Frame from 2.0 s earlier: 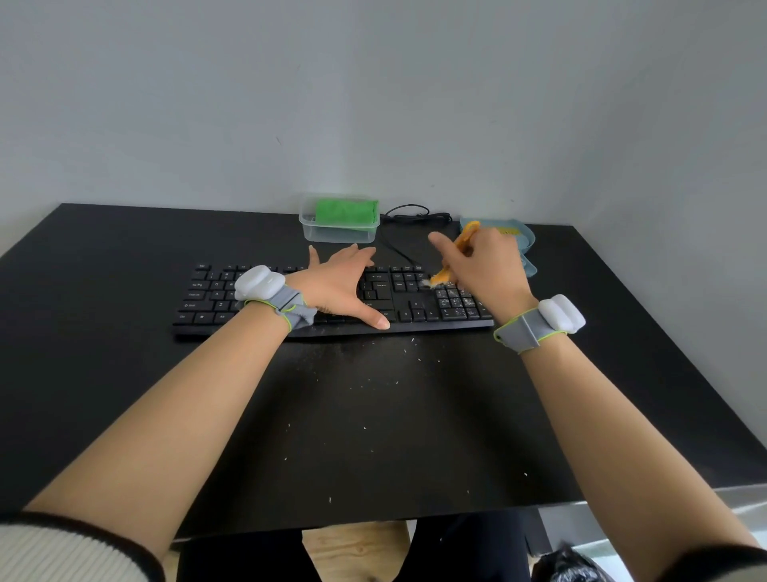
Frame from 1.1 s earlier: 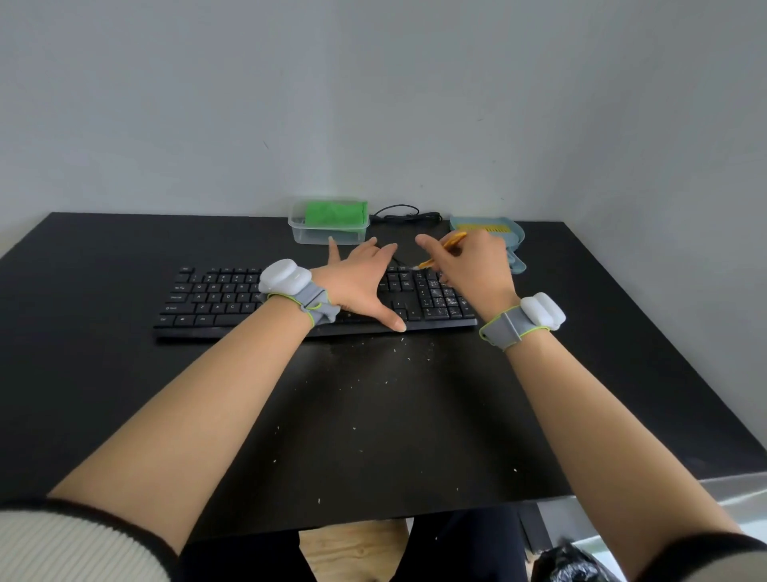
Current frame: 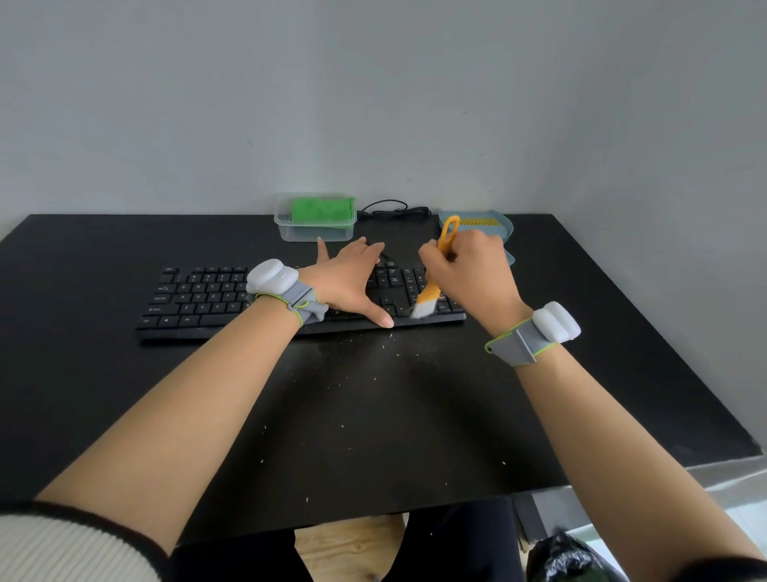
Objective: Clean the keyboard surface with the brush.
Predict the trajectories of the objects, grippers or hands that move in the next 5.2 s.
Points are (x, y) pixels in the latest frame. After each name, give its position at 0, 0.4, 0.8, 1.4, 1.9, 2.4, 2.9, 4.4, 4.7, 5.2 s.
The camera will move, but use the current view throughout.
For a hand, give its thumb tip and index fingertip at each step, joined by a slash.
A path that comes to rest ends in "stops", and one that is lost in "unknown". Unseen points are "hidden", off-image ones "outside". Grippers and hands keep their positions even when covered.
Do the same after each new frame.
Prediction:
small orange brush with white bristles: (437, 266) (436, 266) (448, 236) (456, 239) (460, 259) (459, 237) (467, 245) (461, 236) (463, 248) (454, 236)
left hand: (393, 323)/(379, 241) (393, 323)/(380, 241) (409, 322)/(394, 241) stops
right hand: (432, 242)/(448, 276) (430, 244)/(448, 278) (440, 209)/(450, 252) (455, 217)/(455, 255) (458, 237)/(468, 271) (452, 210)/(455, 251) (462, 223)/(461, 255) (462, 210)/(460, 246) (462, 224)/(468, 261) (453, 207)/(454, 248)

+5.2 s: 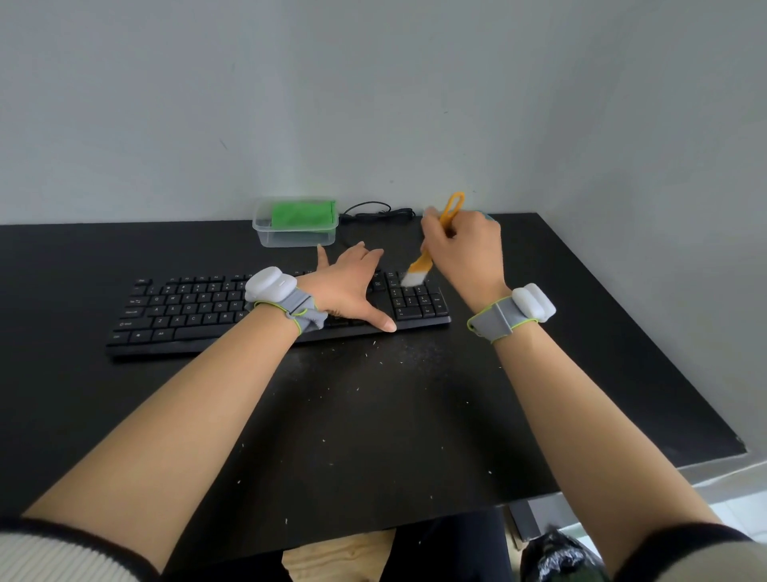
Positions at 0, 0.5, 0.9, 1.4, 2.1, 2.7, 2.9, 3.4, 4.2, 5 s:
small orange brush with white bristles: (435, 240) (428, 255) (440, 262) (455, 252) (466, 247) (410, 241) (378, 237) (312, 231) (195, 234) (238, 217)
black keyboard: (286, 307) (286, 307) (286, 307) (305, 305) (329, 302) (342, 296) stops
left hand: (396, 326)/(379, 246) (396, 326)/(379, 247) (398, 324)/(381, 245) (415, 323)/(398, 244) (436, 316)/(413, 244) (365, 306)/(337, 242) (330, 307)/(301, 247) (253, 320)/(213, 259) (221, 324)/(156, 253) (214, 330)/(183, 262)
right hand: (433, 211)/(436, 251) (427, 232)/(432, 269) (437, 236)/(447, 272) (458, 227)/(454, 265) (468, 223)/(462, 256) (409, 221)/(399, 246) (374, 216)/(373, 230) (303, 225)/(311, 226) (190, 225)/(200, 232) (230, 215)/(241, 222)

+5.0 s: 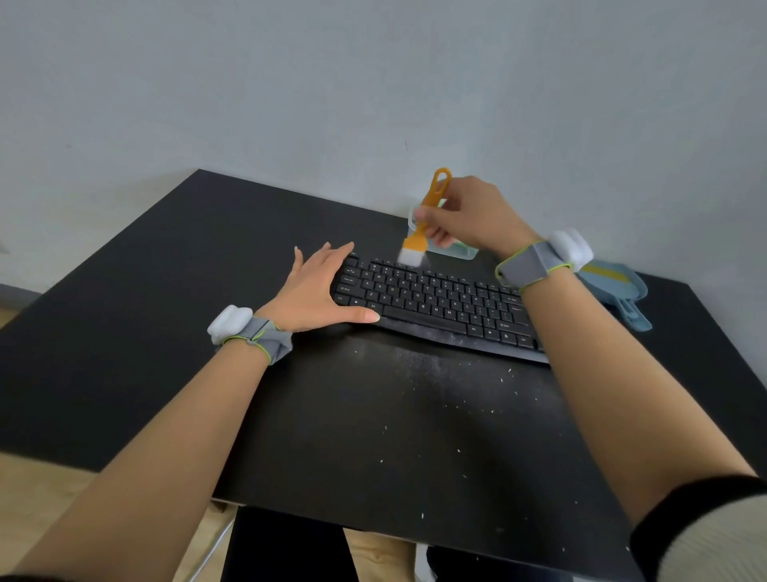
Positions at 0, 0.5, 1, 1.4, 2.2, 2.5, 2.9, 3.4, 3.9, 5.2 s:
small orange brush with white bristles: (427, 217) (463, 231) (504, 244) (532, 254) (369, 230) (398, 221) (430, 243) (465, 249) (512, 260) (437, 238)
right hand: (420, 213)/(427, 222) (458, 228)/(465, 233) (500, 238)/(506, 247) (528, 249)/(535, 261) (365, 224)/(370, 233) (387, 214)/(399, 218) (422, 239)/(431, 239) (455, 243)/(463, 246) (510, 255)/(517, 264) (436, 227)/(437, 237)

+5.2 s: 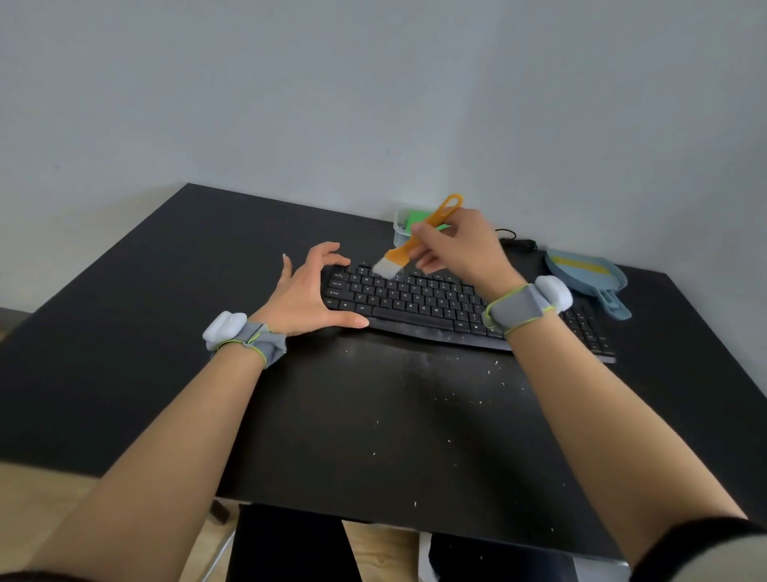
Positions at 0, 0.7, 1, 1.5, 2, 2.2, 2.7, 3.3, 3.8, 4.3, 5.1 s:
small orange brush with white bristles: (417, 238) (398, 236) (410, 250) (413, 254) (438, 258) (486, 265) (521, 265) (470, 241) (353, 247) (411, 263) (485, 267)
right hand: (415, 227)/(418, 237) (391, 233)/(403, 238) (404, 250)/(411, 252) (406, 251)/(413, 258) (430, 255)/(435, 260) (478, 260)/(484, 267) (515, 259)/(519, 268) (464, 230)/(469, 241) (350, 241)/(353, 251) (407, 260)/(410, 269) (480, 260)/(483, 269)

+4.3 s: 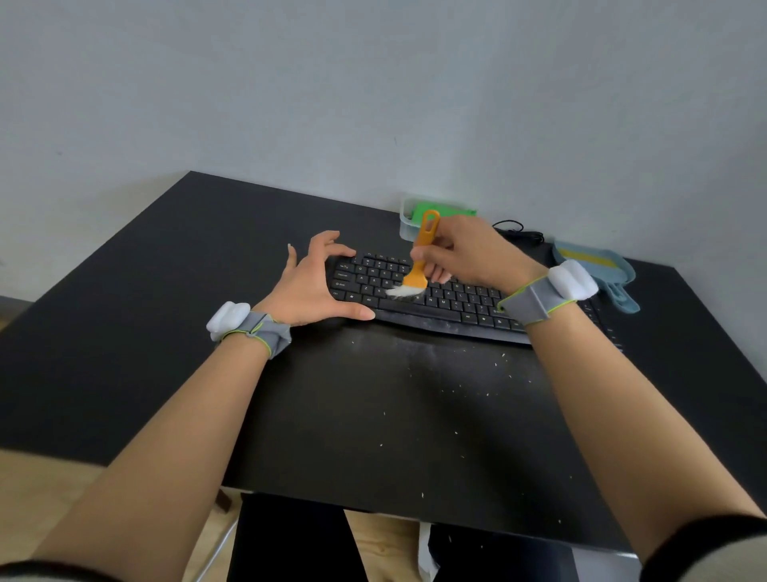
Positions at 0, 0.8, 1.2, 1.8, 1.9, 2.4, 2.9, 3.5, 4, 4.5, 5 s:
small orange brush with white bristles: (421, 253) (496, 258) (503, 261) (422, 239) (393, 238) (382, 253) (499, 271) (519, 274) (541, 271) (391, 252) (391, 251)
left hand: (372, 314)/(346, 240) (373, 313)/(347, 242) (376, 315)/(349, 244) (375, 312)/(344, 238) (377, 314)/(345, 235) (375, 311)/(340, 235) (373, 314)/(346, 244) (371, 313)/(348, 244) (371, 312)/(347, 245) (329, 243)/(355, 253) (316, 245)/(346, 238)
right hand: (417, 250)/(420, 260) (491, 250)/(495, 260) (497, 255)/(500, 264) (421, 234)/(420, 240) (395, 232)/(389, 238) (378, 249)/(381, 258) (496, 269)/(495, 277) (516, 271)/(514, 278) (531, 259)/(540, 271) (394, 251)/(388, 254) (386, 250)/(382, 257)

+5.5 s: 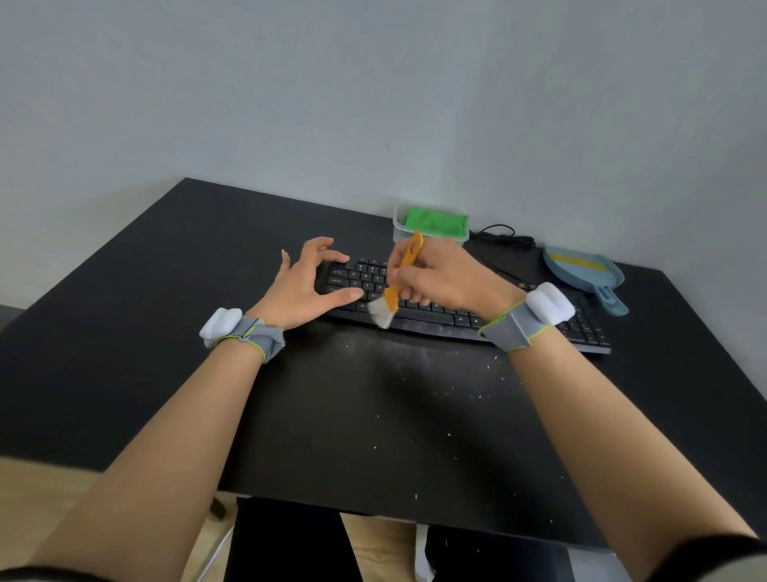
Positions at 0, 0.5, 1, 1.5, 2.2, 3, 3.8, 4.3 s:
small orange brush with white bristles: (399, 280) (453, 275) (444, 282) (511, 283) (550, 290) (564, 295) (573, 288) (541, 271)
black keyboard: (446, 302) (446, 302) (446, 302) (446, 302) (446, 302) (446, 302) (446, 302) (421, 306)
left hand: (362, 288)/(334, 241) (366, 312)/(340, 246) (366, 310)/(341, 246) (386, 308)/(350, 231) (462, 323)/(442, 252) (496, 325)/(477, 252) (496, 328)/(479, 261) (474, 327)/(458, 261)
right hand: (399, 271)/(397, 285) (448, 260)/(450, 277) (445, 279)/(439, 294) (507, 268)/(502, 285) (548, 276)/(542, 291) (561, 284)/(555, 297) (570, 279)/(565, 294) (550, 230)/(533, 270)

